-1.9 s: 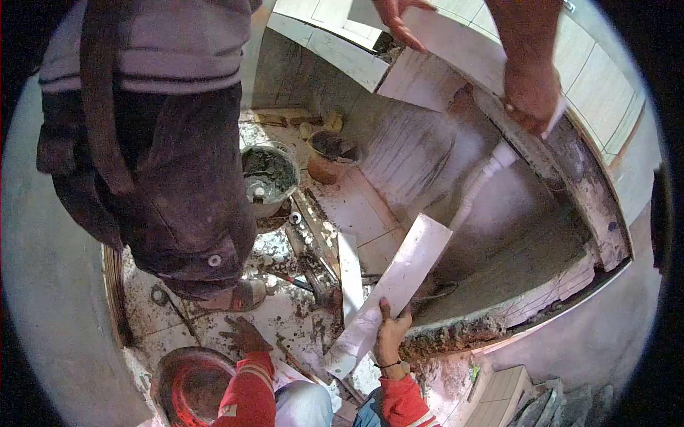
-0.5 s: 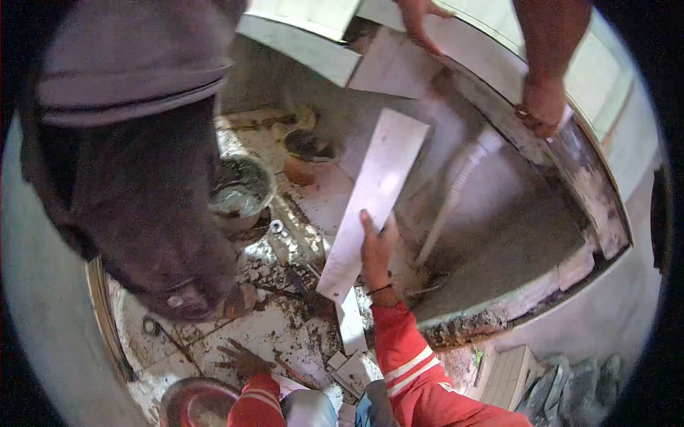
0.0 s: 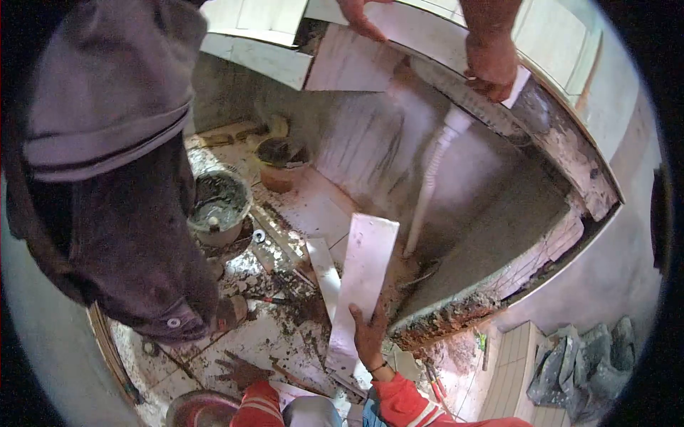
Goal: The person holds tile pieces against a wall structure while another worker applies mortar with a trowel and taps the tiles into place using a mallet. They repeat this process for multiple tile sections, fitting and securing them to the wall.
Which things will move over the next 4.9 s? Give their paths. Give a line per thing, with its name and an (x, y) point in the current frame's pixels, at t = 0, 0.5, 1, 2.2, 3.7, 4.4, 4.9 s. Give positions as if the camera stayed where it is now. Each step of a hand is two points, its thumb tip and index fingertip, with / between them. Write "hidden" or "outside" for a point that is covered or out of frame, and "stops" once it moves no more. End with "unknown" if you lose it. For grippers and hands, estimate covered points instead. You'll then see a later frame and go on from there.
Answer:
long white tile strip: (361, 290) (350, 298) (342, 300) (334, 297) (330, 302) (368, 313) (395, 333)
left hand: (272, 373)/(224, 352) (263, 371)/(220, 349) (273, 374)/(226, 351) (275, 376)/(229, 351) (270, 375)/(235, 357) (268, 368)/(251, 358) (355, 360)/(352, 354)
right hand: (354, 303)/(363, 295) (341, 319)/(349, 309) (337, 317)/(342, 310) (333, 317)/(339, 313) (334, 321)/(346, 311) (363, 336)/(373, 320) (393, 349)/(398, 333)

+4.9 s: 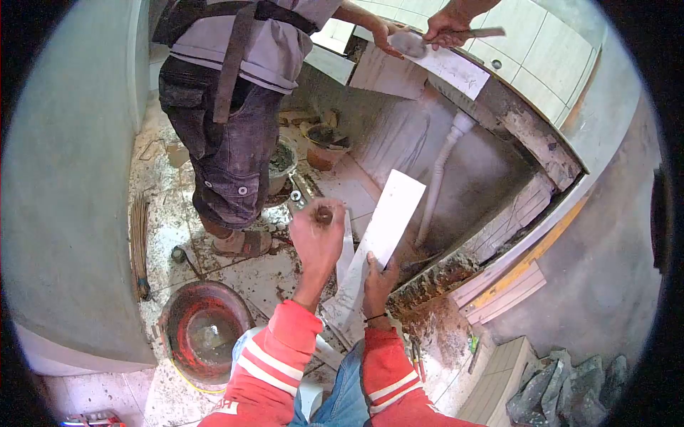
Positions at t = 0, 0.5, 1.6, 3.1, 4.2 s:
long white tile strip: (376, 243) (387, 258) (386, 258) (434, 272) (443, 278)
left hand: (336, 203)/(336, 206) (331, 210)/(336, 214) (363, 194)/(369, 194) (432, 130)/(442, 123) (396, 109)/(400, 100)
right hand: (372, 254)/(379, 248) (382, 262)/(388, 258) (380, 262)/(388, 259) (428, 276)/(437, 280) (439, 283)/(445, 281)

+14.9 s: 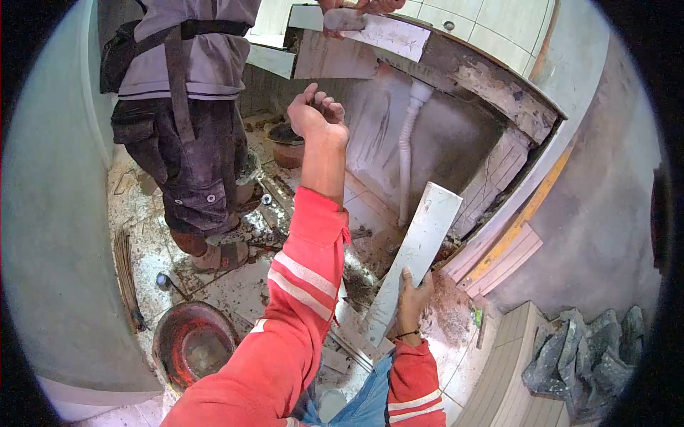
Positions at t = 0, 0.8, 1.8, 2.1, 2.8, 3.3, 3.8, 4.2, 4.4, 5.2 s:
left hand: (305, 94)/(311, 85) (303, 95)/(309, 86) (309, 96)/(309, 85) (311, 96)/(309, 85) (311, 96)/(311, 86) (335, 96)/(335, 87) (352, 99)/(356, 92) (424, 92)/(401, 63) (437, 85)/(410, 50) (447, 92)/(413, 49)

